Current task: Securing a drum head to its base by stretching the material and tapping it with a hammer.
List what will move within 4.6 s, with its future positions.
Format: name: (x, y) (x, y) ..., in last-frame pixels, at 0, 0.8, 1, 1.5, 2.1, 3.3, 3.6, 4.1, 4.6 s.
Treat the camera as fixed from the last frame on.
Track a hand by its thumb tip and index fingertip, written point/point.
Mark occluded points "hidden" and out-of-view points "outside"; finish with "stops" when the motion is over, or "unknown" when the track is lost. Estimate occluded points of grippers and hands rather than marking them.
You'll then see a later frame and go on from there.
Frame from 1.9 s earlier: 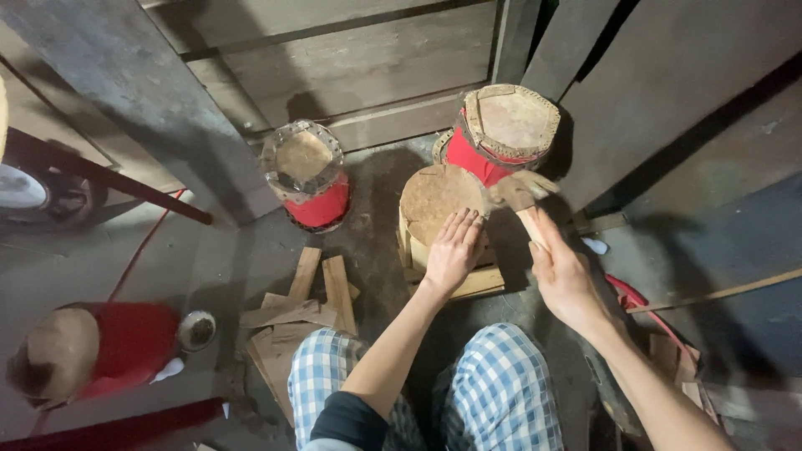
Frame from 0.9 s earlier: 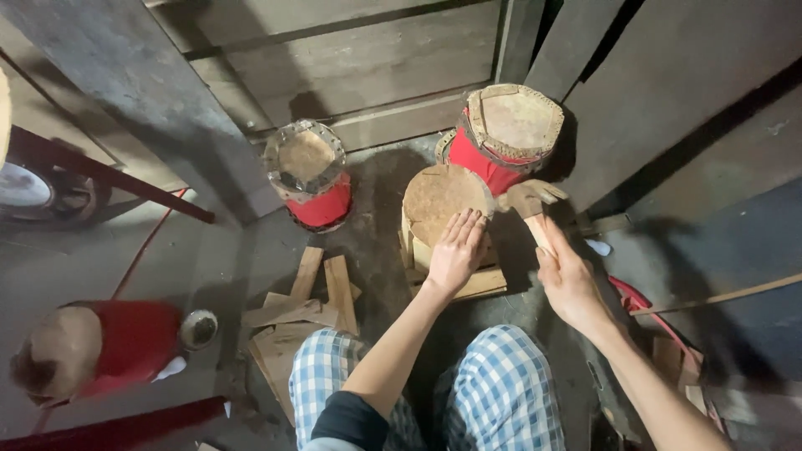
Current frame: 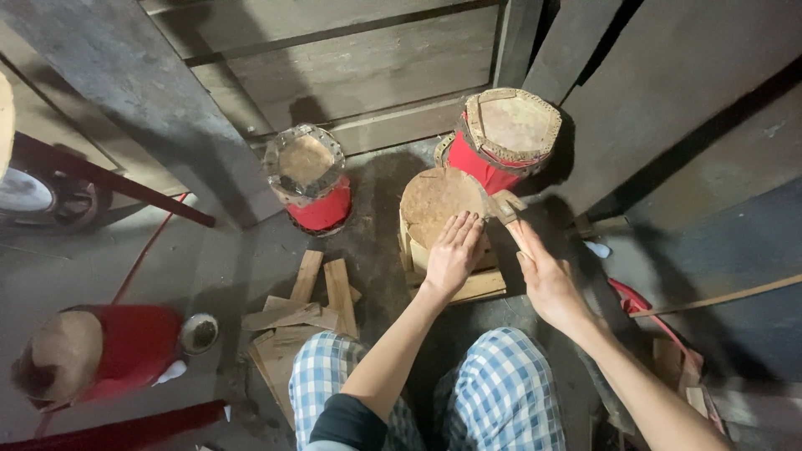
claw hammer with wooden handle: (514, 223) (515, 224) (529, 221) (531, 219) (548, 254) hidden hidden hidden hidden
left hand: (481, 239)/(482, 219) (480, 239)/(481, 220) (482, 236)/(480, 220) (482, 239)/(481, 222) (487, 241)/(484, 222) (425, 185)/(417, 170) (426, 187)/(428, 178) (423, 187)/(433, 185) (416, 191)/(426, 193)
right hand: (516, 257)/(515, 224) (522, 253)/(520, 223) (533, 251)/(534, 225) (539, 248)/(536, 222) (551, 284)/(559, 256) (527, 253)/(536, 230) (485, 222)/(516, 220) (483, 216)/(494, 223) (479, 214)/(492, 220)

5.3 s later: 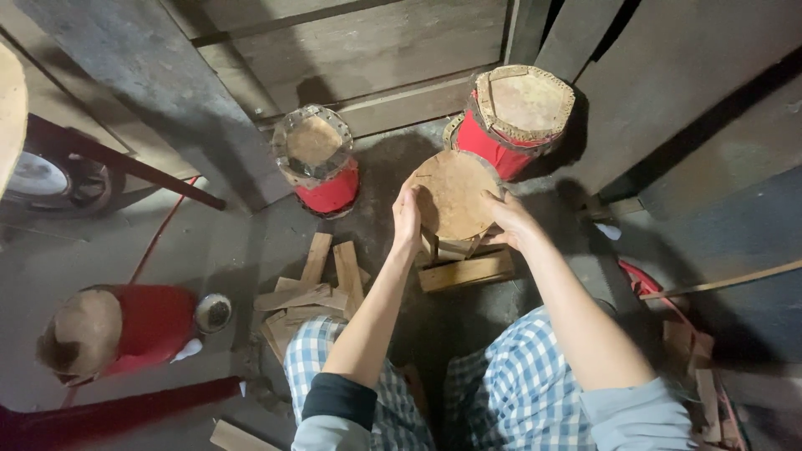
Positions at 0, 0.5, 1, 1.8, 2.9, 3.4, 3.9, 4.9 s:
left hand: (418, 190)/(421, 178) (424, 188)/(420, 166) (429, 182)/(428, 167) (445, 174)/(441, 151) (459, 164)/(456, 160) stops
right hand: (478, 185)/(497, 189) (478, 189)/(497, 191) (484, 190)/(500, 181) (486, 190)/(498, 169) (490, 194)/(496, 176) (489, 195)/(497, 176) (509, 183)/(507, 168) (501, 201)/(505, 193)

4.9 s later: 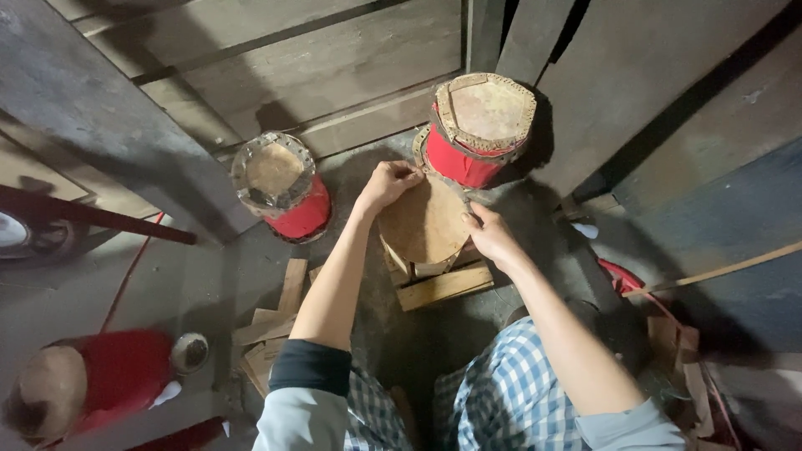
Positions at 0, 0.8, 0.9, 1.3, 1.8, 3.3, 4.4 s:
left hand: (419, 177)/(420, 177) (408, 167)/(395, 147) (389, 177)/(375, 156) (367, 211)/(360, 204) (376, 210)/(370, 201) (382, 212)/(377, 209) (382, 215)/(376, 201)
right hand: (466, 213)/(471, 205) (464, 212)/(469, 203) (463, 212)/(469, 202) (457, 217)/(465, 206) (455, 219)/(472, 206) (449, 224)/(471, 213) (449, 222)/(462, 210)

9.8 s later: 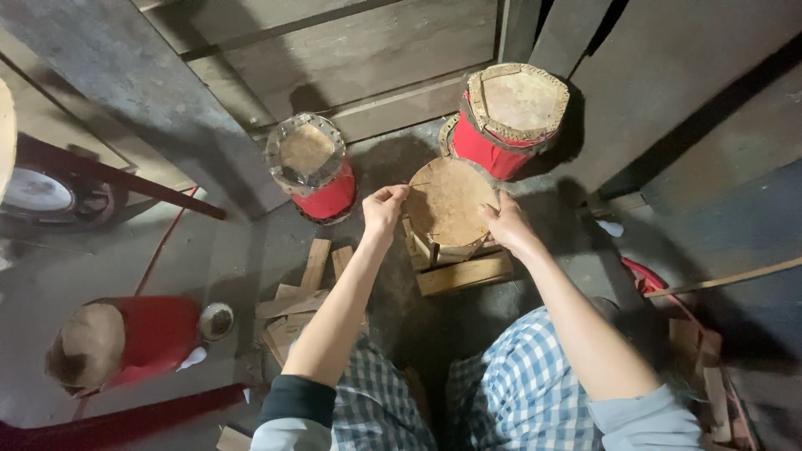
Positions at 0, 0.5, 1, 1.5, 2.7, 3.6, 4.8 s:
right hand: (481, 204)/(496, 195) (480, 204)/(497, 194) (481, 205)/(501, 195) (482, 205)/(496, 195) (484, 203)/(505, 193) (485, 203)/(499, 193) (497, 192)/(499, 186)

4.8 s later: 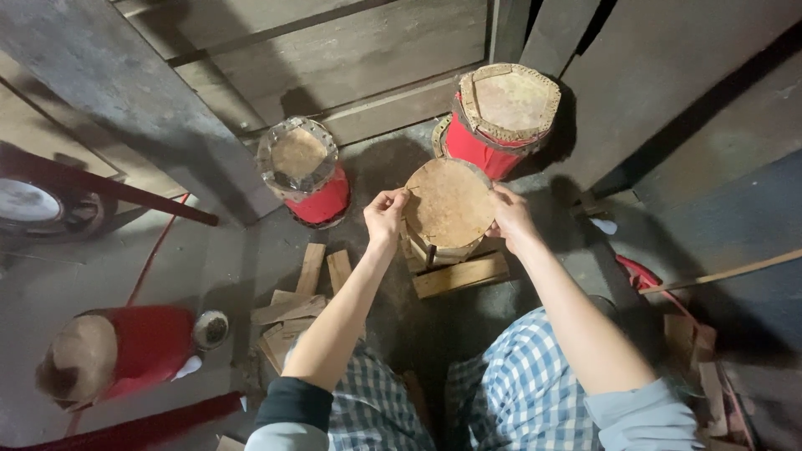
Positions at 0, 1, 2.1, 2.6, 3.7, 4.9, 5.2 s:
right hand: (489, 191)/(491, 185) (484, 194)/(490, 185) (414, 230)/(420, 185) (412, 229)/(420, 185) (419, 229)/(418, 188) (427, 235)/(417, 184) (424, 234)/(418, 185)

